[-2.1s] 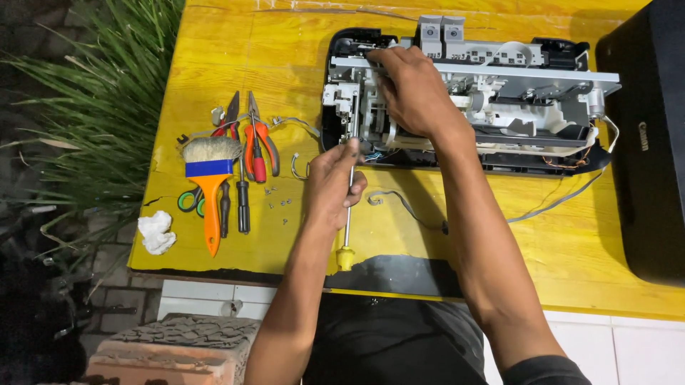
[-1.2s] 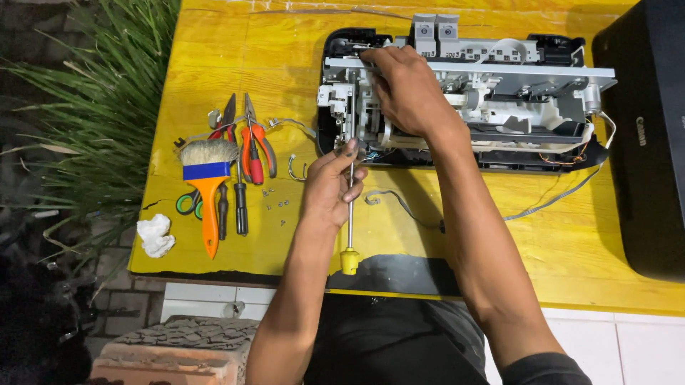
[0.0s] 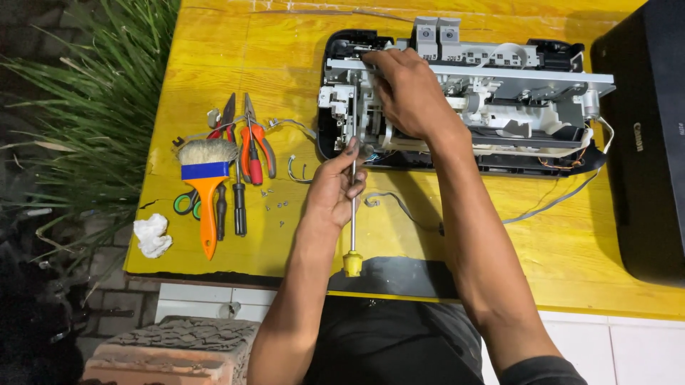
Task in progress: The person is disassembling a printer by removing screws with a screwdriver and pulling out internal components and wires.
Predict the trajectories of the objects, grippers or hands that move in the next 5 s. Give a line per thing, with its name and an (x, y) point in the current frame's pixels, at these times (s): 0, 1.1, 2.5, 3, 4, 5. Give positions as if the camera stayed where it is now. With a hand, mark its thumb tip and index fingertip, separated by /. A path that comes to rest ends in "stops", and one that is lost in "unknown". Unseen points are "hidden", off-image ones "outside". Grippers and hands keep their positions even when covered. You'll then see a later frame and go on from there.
long yellow-handled screwdriver: (353, 182) (359, 183) (357, 182) (360, 184) (359, 186) (374, 183)
left hand: (357, 152)/(359, 140) (355, 146)/(359, 142) (352, 149)/(358, 142) (355, 151)/(359, 143) (356, 145)/(365, 146) (377, 173)/(387, 169)
right hand: (372, 76)/(365, 57) (375, 79)/(367, 55) (373, 76)/(366, 55) (373, 76)/(368, 56) (373, 77)/(368, 54) (398, 113)/(389, 102)

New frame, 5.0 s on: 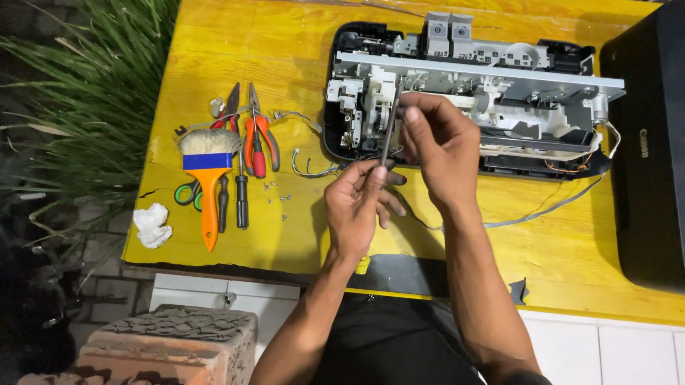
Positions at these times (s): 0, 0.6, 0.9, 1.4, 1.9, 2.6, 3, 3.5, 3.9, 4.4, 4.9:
long yellow-handled screwdriver: (380, 180) (409, 187) (401, 198) (408, 215) (412, 219) stops
small silver screw: hidden hidden (370, 142) (341, 178) (315, 201) (319, 209) stops
left hand: (382, 170)/(392, 165) (380, 154)/(368, 115) (367, 151)/(362, 136) (339, 180)/(338, 171) (312, 203)/(312, 201) (318, 210)/(316, 202) (290, 212)/(282, 200) (287, 193)/(292, 190) (289, 192)/(292, 185) (283, 209)/(272, 201) (282, 208)/(265, 195)
right hand: (407, 109)/(399, 98) (385, 148)/(386, 144) (369, 173)/(366, 164) (338, 181)/(334, 174) (336, 199)/(335, 197) (323, 210)/(324, 207) (319, 212)/(325, 211) (321, 210)/(321, 205) (322, 210)/(324, 207) stops

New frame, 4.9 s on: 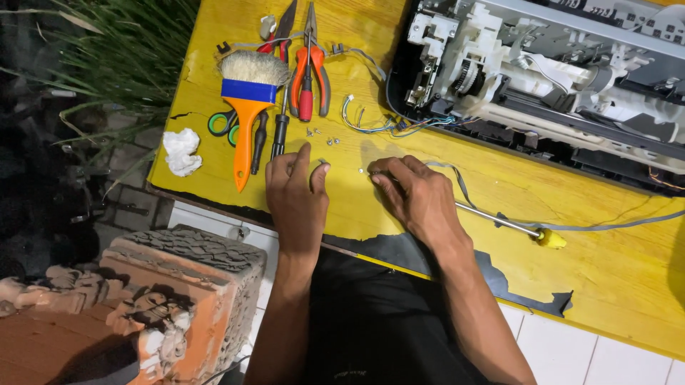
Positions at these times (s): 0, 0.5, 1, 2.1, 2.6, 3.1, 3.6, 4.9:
small silver screw: (322, 161) (333, 157) (322, 156) (330, 166) (336, 166) (350, 171) (349, 166) (343, 170)
left hand: (324, 164)/(308, 144) (333, 159)/(331, 147) (323, 159)/(317, 145) (324, 168)/(327, 160) (330, 171)/(333, 162) (344, 171)/(350, 164) (343, 165)/(351, 156) (329, 176)/(333, 160)

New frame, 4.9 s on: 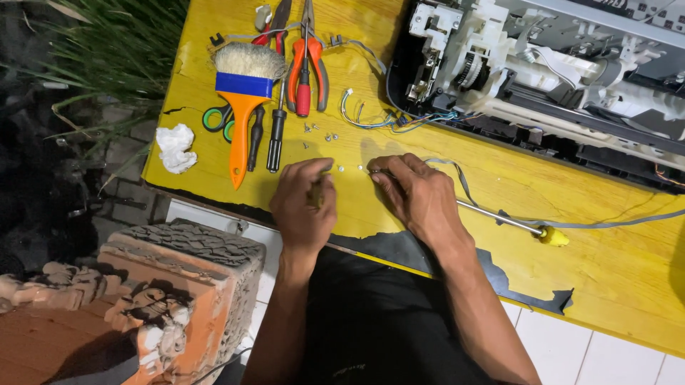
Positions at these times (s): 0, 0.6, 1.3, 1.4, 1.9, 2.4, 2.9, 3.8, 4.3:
small silver screw: (341, 168) (336, 151) stops
left hand: (327, 173)/(331, 158) (331, 155)/(334, 145) (338, 153)/(334, 139) (338, 154)/(335, 138) (338, 152)/(336, 139) (324, 159)/(326, 141) (326, 161)/(330, 138) (337, 167)/(330, 143) (340, 164)/(330, 131)
right hand: (368, 175)/(374, 173) (370, 176)/(375, 172) (368, 175)/(374, 172) (368, 174)/(374, 174) (369, 175)/(374, 174) (368, 175)/(378, 176) (379, 176)/(416, 121) (375, 179)/(397, 123) (375, 177)/(395, 123)

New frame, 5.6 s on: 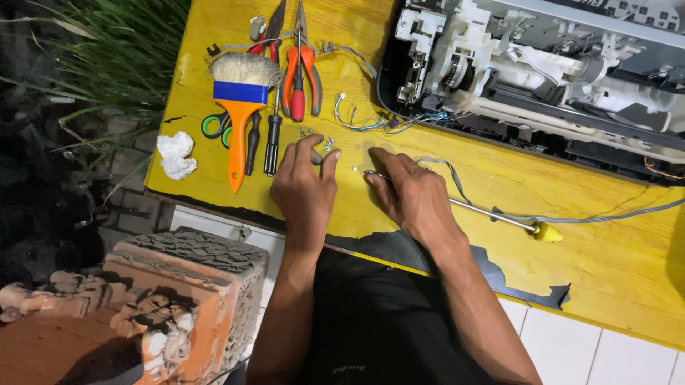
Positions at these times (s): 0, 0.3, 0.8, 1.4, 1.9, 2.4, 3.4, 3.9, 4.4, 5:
long yellow-handled screwdriver: (462, 205) (463, 206) (460, 206) (464, 211) (445, 170) (408, 162) (418, 142) stops
small silver screw: (354, 168) (354, 168) (340, 157) stops
left hand: (336, 150)/(321, 140) (352, 177)/(336, 166) (341, 158)/(337, 151) (378, 187)/(375, 172) (443, 186)/(444, 192) (412, 156)/(409, 161) (421, 126)/(417, 135) (419, 126)/(417, 134) (418, 126)/(416, 135) (425, 111)/(426, 118)
right hand: (369, 178)/(370, 151) (373, 179)/(370, 161) (372, 179)/(370, 163) (380, 171)/(378, 163) (439, 89)/(433, 81) (414, 178)/(417, 162) (406, 170)/(399, 177) (407, 170)/(398, 177) (407, 170)/(399, 177) (420, 139)/(409, 152)

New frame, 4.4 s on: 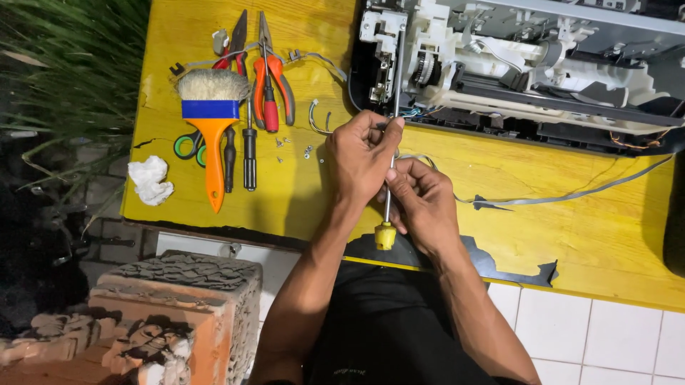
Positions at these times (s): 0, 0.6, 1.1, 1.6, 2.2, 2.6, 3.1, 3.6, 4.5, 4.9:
long yellow-handled screwdriver: (395, 141) (394, 143) (391, 142) (377, 138) (382, 134) stops
left hand: (394, 125)/(393, 134) (399, 110)/(401, 116) (390, 95)/(399, 109) (382, 119)/(388, 119) (387, 111)/(386, 129) (389, 113)/(402, 123) (382, 103)/(398, 118) (384, 103)/(401, 115) (380, 96)/(381, 74) (381, 96)/(379, 76)
right hand: (389, 169)/(381, 177) (397, 137)/(388, 151) (398, 110)/(393, 127) (389, 109)/(390, 121) (410, 5)/(431, 3) (410, 12)/outside (421, 135)/(423, 172) (369, 226)/(358, 219) (371, 216)/(347, 210) (364, 216)/(356, 219)

